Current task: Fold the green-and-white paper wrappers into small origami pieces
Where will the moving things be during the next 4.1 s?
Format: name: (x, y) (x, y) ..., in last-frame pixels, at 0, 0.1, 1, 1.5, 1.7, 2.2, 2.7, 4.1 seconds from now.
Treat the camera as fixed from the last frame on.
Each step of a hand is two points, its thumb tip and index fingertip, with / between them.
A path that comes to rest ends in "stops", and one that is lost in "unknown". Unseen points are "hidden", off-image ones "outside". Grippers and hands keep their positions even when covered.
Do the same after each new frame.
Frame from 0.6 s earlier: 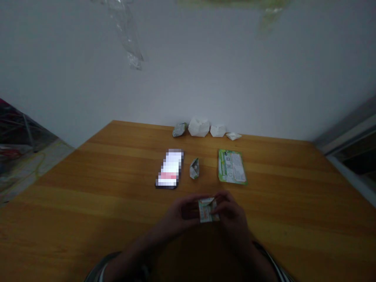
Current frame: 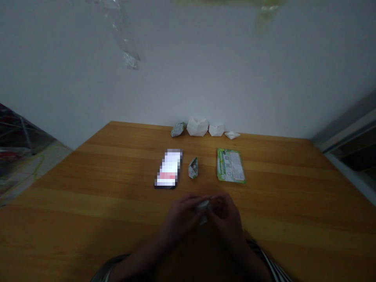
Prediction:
small folded green-and-white wrapper: (203, 211) (205, 214) (208, 213) (203, 205) (204, 205) (208, 205) stops
left hand: (203, 212)/(209, 199) (201, 213)/(210, 199) (205, 216)/(213, 211) (199, 203)/(198, 207) (202, 209)/(202, 209) (200, 205)/(207, 198) (198, 209)/(203, 203) (205, 203)/(211, 210)
right hand: (207, 209)/(213, 201) (207, 207)/(212, 198) (210, 203)/(210, 203) (204, 211)/(209, 196) (210, 206)/(213, 196) (218, 205)/(213, 206) (214, 213)/(213, 205) (215, 204)/(217, 199)

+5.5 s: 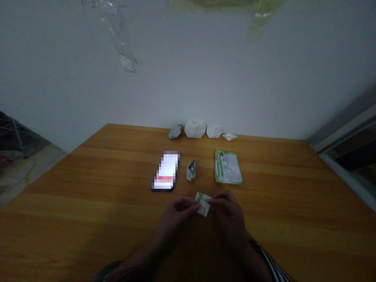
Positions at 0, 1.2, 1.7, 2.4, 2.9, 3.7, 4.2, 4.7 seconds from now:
small folded green-and-white wrapper: (203, 204) (203, 218) (203, 212) (204, 211) (204, 216) (203, 213) (202, 211) (204, 209)
left hand: (200, 206)/(196, 207) (202, 212)/(201, 227) (202, 208)/(199, 225) (202, 210)/(198, 225) (205, 212)/(202, 226) (204, 209)/(201, 224) (201, 218)/(205, 208) (201, 208)/(202, 204)
right hand: (212, 206)/(208, 203) (210, 212)/(205, 215) (205, 211)/(205, 202) (207, 203)/(207, 210) (206, 207)/(208, 216) (208, 213)/(203, 203) (200, 221)/(198, 196) (209, 213)/(205, 214)

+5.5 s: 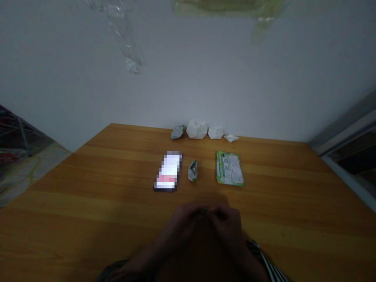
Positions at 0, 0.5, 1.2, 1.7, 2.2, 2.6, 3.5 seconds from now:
small folded green-and-white wrapper: (205, 214) (204, 220) (203, 230) (205, 216) (207, 215) (207, 216) (203, 230)
left hand: (201, 219)/(209, 210) (197, 227)/(206, 227) (203, 221)/(202, 234) (198, 202)/(195, 221) (205, 222)/(207, 212) (202, 216)/(195, 216) (195, 209)/(200, 191)
right hand: (208, 212)/(208, 217) (204, 226)/(198, 229) (206, 223)/(205, 234) (215, 209)/(214, 222) (220, 208)/(213, 217) (218, 217)/(209, 216) (201, 223)/(203, 224)

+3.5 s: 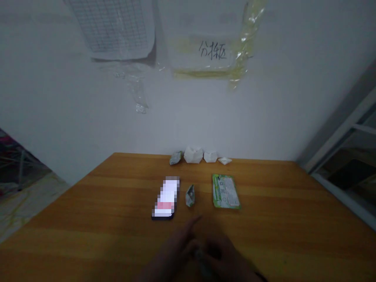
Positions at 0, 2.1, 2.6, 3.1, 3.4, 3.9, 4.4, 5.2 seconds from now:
small folded green-and-white wrapper: (203, 262) (215, 227) (214, 229) (210, 227) (212, 233) (214, 231) (215, 233) (215, 225)
green-and-white origami boat: (190, 196) hidden hidden (207, 222) (210, 225) (213, 225) (215, 231) (214, 225)
right hand: (201, 253)/(204, 256) (216, 227)/(222, 233) (215, 228)/(221, 232) (213, 233)/(215, 230) (216, 227)/(216, 218) (215, 231)/(216, 232) (220, 236)/(212, 220) (218, 235)/(213, 212)

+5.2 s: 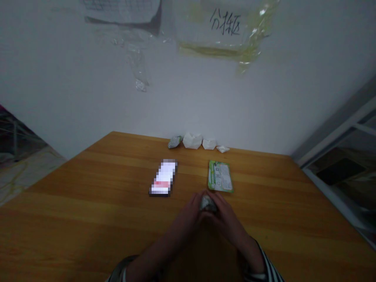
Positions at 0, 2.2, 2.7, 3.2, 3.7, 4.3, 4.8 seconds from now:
small folded green-and-white wrapper: (207, 204) (195, 153) (194, 152) (198, 148) (201, 147) stops
green-and-white origami boat: (206, 203) (193, 152) (193, 152) (197, 148) (200, 147) stops
flat green-and-white paper wrapper: (220, 176) (220, 176) (220, 176) (220, 176) (220, 176) (220, 175) (194, 198)
left hand: (205, 211)/(206, 192) (191, 193)/(193, 189) (194, 195)/(194, 190) (197, 199)/(196, 192) (196, 200)/(196, 191) (197, 199)/(196, 193) (195, 194)/(202, 203)
right hand: (209, 212)/(206, 193) (204, 147)/(206, 145) (197, 153)/(198, 151) (202, 149)/(203, 146) (209, 155)/(209, 151) (213, 191)/(210, 181) (200, 214)/(192, 212)

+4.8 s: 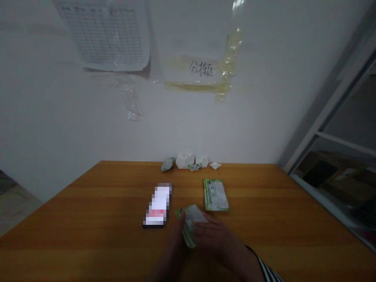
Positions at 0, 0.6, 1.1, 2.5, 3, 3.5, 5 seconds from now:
flat green-and-white paper wrapper: (192, 224) (201, 223) (205, 227) (204, 228) (204, 228) stops
left hand: (193, 219)/(202, 228) (191, 214)/(204, 217) (199, 226)/(206, 217) (198, 222)/(206, 215) stops
right hand: (201, 242)/(192, 242) (216, 225)/(217, 234) (217, 224)/(221, 235) (216, 232)/(223, 245) (216, 231)/(224, 241) (214, 229)/(213, 233) (216, 228)/(213, 231)

